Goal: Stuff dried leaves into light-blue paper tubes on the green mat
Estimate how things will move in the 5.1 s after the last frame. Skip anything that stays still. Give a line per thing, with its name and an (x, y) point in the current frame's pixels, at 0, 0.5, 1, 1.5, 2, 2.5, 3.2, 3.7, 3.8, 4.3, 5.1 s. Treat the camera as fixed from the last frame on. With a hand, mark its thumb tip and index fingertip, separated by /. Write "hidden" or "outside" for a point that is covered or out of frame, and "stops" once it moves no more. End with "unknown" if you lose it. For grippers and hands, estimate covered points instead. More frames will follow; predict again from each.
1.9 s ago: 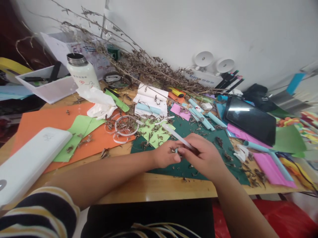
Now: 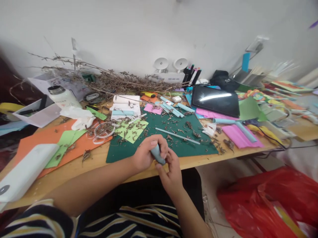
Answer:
light-blue paper tube: (158, 153) (169, 145) (174, 147) (167, 134) (159, 140) (159, 138) (157, 142) (156, 142) (155, 142) (160, 141) (144, 133)
pinch of dried leaves: hidden hidden hidden hidden (200, 133) (162, 135) (159, 142) (164, 143) (158, 143) (161, 142) (165, 141)
left hand: (158, 144)/(164, 155) (138, 118)/(133, 118) (136, 114)/(138, 116) (178, 138)/(173, 136) (163, 146)/(158, 143) (158, 143)/(156, 132) (155, 140)/(156, 140) (154, 140)/(155, 140) (153, 139)/(154, 140) (155, 145)/(153, 127) (129, 120)/(130, 123)
right hand: (158, 166)/(164, 148) (172, 156)/(173, 146) (176, 157)/(176, 148) (187, 135)/(185, 130) (195, 132)/(195, 132) (162, 130)/(162, 131) (159, 142)/(158, 141) (158, 140)/(155, 137) (156, 143)/(153, 136) (159, 141)/(155, 140) (167, 141)/(166, 137)

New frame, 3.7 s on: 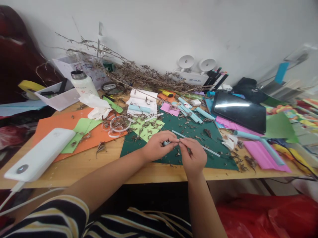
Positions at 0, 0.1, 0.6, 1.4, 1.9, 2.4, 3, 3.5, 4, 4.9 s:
light-blue paper tube: (166, 143) (165, 142) (169, 142) (154, 132) (162, 130) (165, 128) (183, 88) (166, 104) stops
light-blue paper tube: (140, 108) (140, 108) (140, 108) (140, 108) (140, 108) (140, 108) (140, 108) (140, 108) (140, 108) (144, 101)
pinch of dried leaves: (188, 150) (180, 149) (185, 148) (187, 147) hidden hidden hidden hidden hidden hidden
left hand: (178, 144)/(179, 145) (176, 143)/(176, 145) (178, 150)/(178, 130) (148, 117)/(150, 121) (153, 118)/(153, 120) (170, 130)/(171, 124) (193, 103)/(201, 103) (179, 105)/(181, 97) (200, 204)/(202, 180) (147, 112)/(148, 109)
right hand: (180, 145)/(177, 141) (177, 148)/(176, 140) (181, 147)/(177, 144) (190, 148)/(189, 143) (195, 148)/(194, 147) (210, 156)/(203, 154) (204, 154)/(200, 149) (200, 156)/(207, 171) (215, 162)/(207, 167) (205, 160)/(195, 158)

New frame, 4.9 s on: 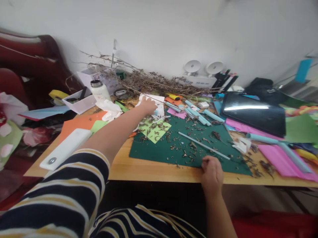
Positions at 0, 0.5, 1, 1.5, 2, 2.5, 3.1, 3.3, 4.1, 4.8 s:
light-blue paper tube: (152, 103) (154, 100) (176, 153) (172, 150) (169, 152) (170, 152) (168, 153) (166, 152) (170, 155) (147, 128)
pinch of dried leaves: hidden hidden hidden (187, 147) (168, 148) hidden hidden hidden hidden hidden
left hand: (154, 114)/(156, 112) (149, 95)/(151, 95) (172, 160)/(179, 151) (170, 156)/(173, 150) (169, 158)/(173, 154) (167, 159)/(169, 154) (174, 158)/(168, 155) (174, 157)/(169, 154) (172, 159)/(169, 157) (144, 120)/(145, 123)
right hand: (213, 160)/(202, 159) (203, 159)/(199, 157) (210, 147)/(205, 135) (179, 147)/(176, 145) (171, 149)/(164, 145) (203, 137)/(195, 135) (190, 153)/(197, 142) (183, 154)/(191, 143) (179, 144)/(176, 141) (184, 144)/(185, 137)

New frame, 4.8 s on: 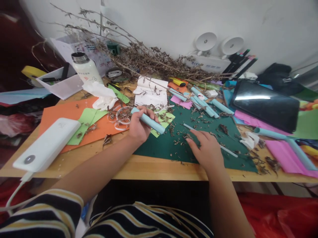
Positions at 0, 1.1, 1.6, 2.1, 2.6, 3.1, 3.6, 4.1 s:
light-blue paper tube: (149, 121) (142, 118) (165, 140) (163, 140) (166, 148) (168, 146) (171, 154) (169, 151)
dried leaf sprig: hidden hidden (225, 128) (224, 127) (224, 129) (235, 125) hidden hidden
left hand: (144, 111)/(145, 114) (130, 105)/(139, 113) (172, 145)/(168, 143) (171, 146)/(169, 144) (171, 153)/(170, 151) (175, 152)/(170, 149) (173, 157)/(175, 153) (174, 153)/(174, 146)
right hand: (189, 138)/(191, 130) (193, 138)/(192, 135) (200, 142)/(197, 136) (226, 129)/(224, 125) (224, 130)/(225, 129) (225, 124)/(229, 121) (239, 135)/(236, 133) (226, 136)/(223, 138)

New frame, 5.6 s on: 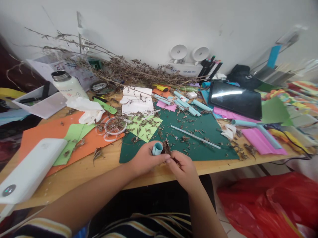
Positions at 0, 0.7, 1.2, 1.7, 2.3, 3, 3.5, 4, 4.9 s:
light-blue paper tube: (157, 149) (152, 150) (137, 135) (153, 145) (150, 151) (146, 140) (146, 145) (150, 150) (158, 152)
dried leaf sprig: (167, 149) (161, 145) (143, 130) hidden hidden hidden hidden hidden hidden
left hand: (170, 156)/(163, 156) (166, 151)/(160, 153) (148, 134)/(145, 136) (153, 145)/(153, 145) (157, 149)/(158, 146) (157, 146)/(155, 141) (158, 150)/(156, 144) (163, 155)/(157, 151) (162, 154)/(160, 154)
right hand: (168, 158)/(171, 167) (169, 161)/(164, 167) (185, 163)/(180, 168) unknown

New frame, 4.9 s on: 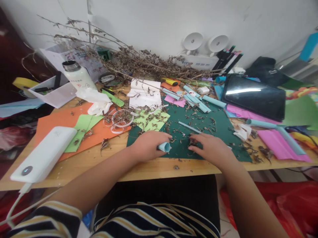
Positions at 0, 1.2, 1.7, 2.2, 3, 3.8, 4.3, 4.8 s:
light-blue paper tube: (164, 147) (158, 133) (159, 133) (159, 140) (164, 146) (164, 145) stops
clump of dried leaves: (193, 141) (163, 158) (161, 160) (195, 140) (164, 142) (166, 144) hidden hidden
left hand: (168, 149)/(166, 149) (160, 136)/(162, 134) (161, 135)/(162, 133) (171, 151)/(168, 146) (173, 155)/(175, 148) (174, 155)/(172, 149) (172, 154)/(167, 149) (174, 156)/(168, 150)
right hand: (191, 146)/(190, 140) (165, 155)/(164, 151) (158, 163)/(160, 153) (187, 138)/(186, 131) (166, 146)/(161, 142) (171, 145)/(161, 140) (168, 150)/(168, 142) (177, 144)/(178, 142)

